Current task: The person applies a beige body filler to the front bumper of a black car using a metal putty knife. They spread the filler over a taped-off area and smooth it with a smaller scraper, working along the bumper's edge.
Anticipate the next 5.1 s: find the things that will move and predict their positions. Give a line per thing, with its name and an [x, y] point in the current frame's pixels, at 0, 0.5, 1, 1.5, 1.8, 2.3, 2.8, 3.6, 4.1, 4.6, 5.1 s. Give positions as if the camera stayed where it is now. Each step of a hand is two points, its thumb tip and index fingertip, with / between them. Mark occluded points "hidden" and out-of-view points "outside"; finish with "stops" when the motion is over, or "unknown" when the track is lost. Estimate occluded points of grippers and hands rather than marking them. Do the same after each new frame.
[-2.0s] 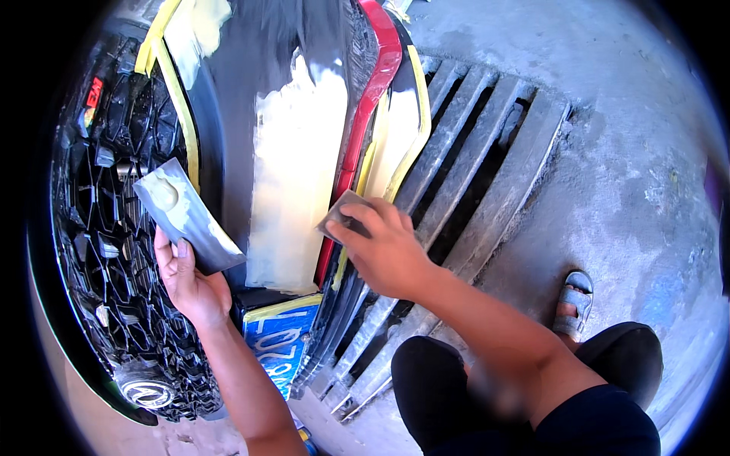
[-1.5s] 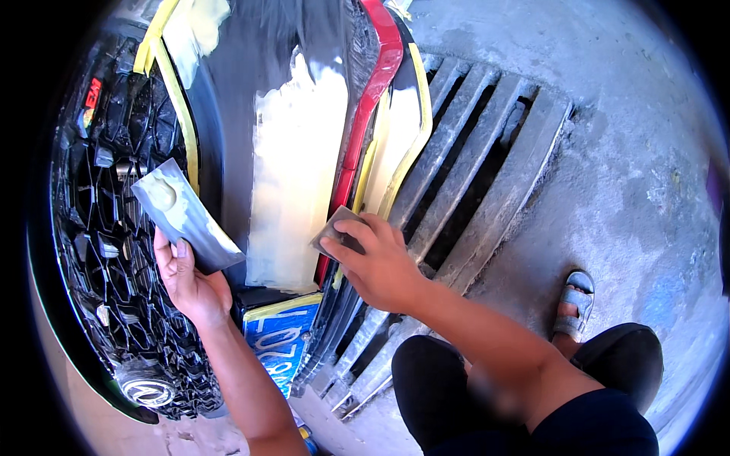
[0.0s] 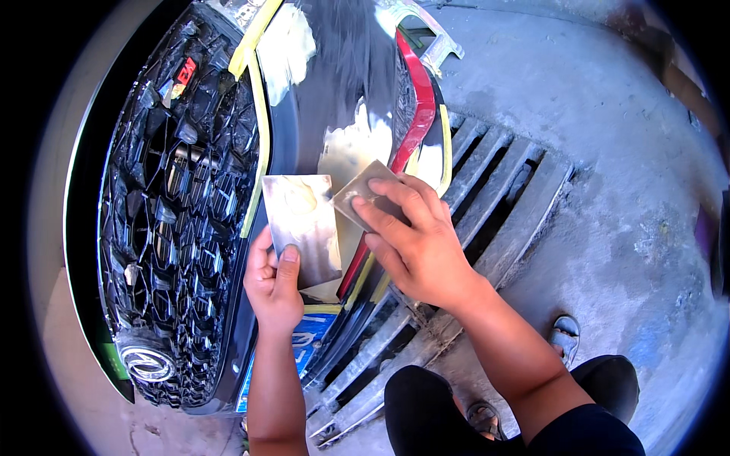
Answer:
large metal putty knife with beige filler: [302, 228] [280, 210] [270, 173] [268, 175] [267, 176] [267, 177] [263, 180] stops
small metal scraper: [371, 196] [403, 198] [400, 182] [399, 195] [397, 173] [403, 160] [408, 149] [409, 124] [414, 116] [404, 114] [396, 108]
left hand: [291, 250]/[279, 221] [272, 238]/[254, 208] [251, 187]/[246, 163] unknown
right hand: [381, 242]/[362, 206] [413, 237]/[396, 207] [415, 213]/[389, 190] [411, 224]/[387, 203] [412, 200]/[382, 183] [417, 185]/[387, 169] [420, 178]/[387, 162] [419, 147]/[395, 140] [423, 141]/[397, 130] [417, 142]/[392, 123] [408, 136]/[388, 112]

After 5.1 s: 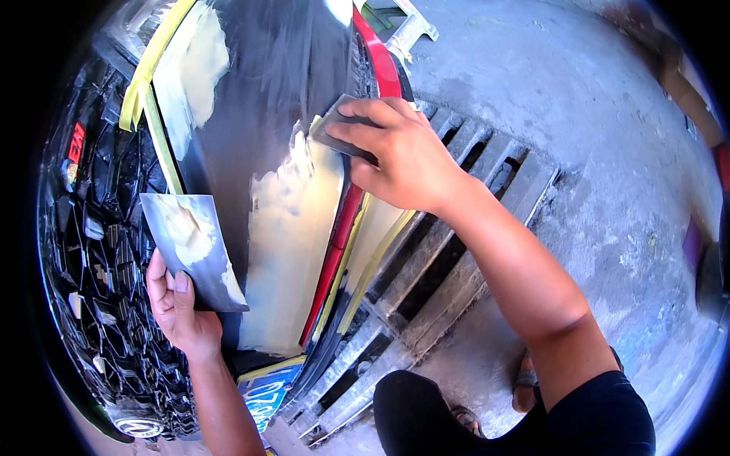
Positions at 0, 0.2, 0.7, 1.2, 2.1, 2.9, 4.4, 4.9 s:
large metal putty knife with beige filler: [193, 251] [192, 251] [191, 251] [189, 250] [190, 240] [189, 235] [189, 257] [189, 265]
small metal scraper: [348, 129] [349, 157] [348, 166] [340, 190] [330, 285] [336, 230] [358, 121] [327, 194]
left hand: [178, 279]/[163, 244] [178, 278]/[163, 243] [177, 279]/[162, 244] [175, 278]/[160, 244] [174, 267]/[161, 233] [173, 263]/[161, 229] [177, 286]/[162, 253] [179, 290]/[164, 255]
right hand: [364, 166]/[337, 135] [358, 187]/[338, 150] [352, 191]/[339, 154] [342, 213]/[338, 177] [333, 305]/[328, 271] [342, 256]/[334, 221] [363, 142]/[360, 110] [329, 222]/[328, 183]

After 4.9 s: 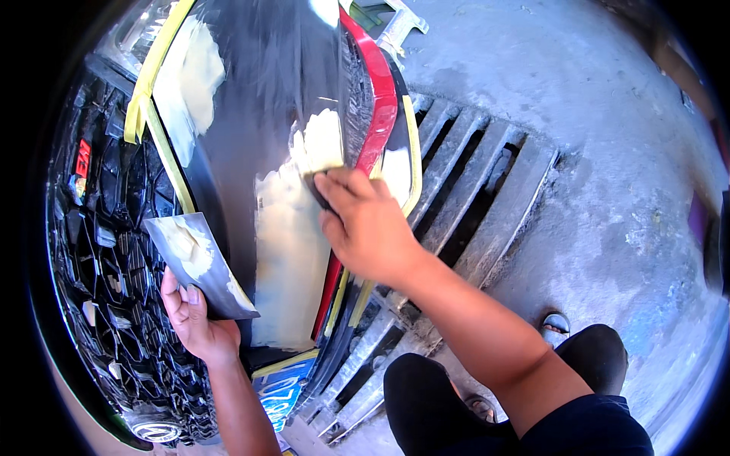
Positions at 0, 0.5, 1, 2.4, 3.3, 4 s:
small metal scraper: [327, 189] [339, 166] [345, 226] [333, 185] [338, 236] [342, 229]
right hand: [331, 216]/[327, 179] [342, 182]/[339, 153] [350, 249]/[344, 211] [341, 207]/[322, 179] [341, 268]/[325, 241] [347, 265]/[332, 235]

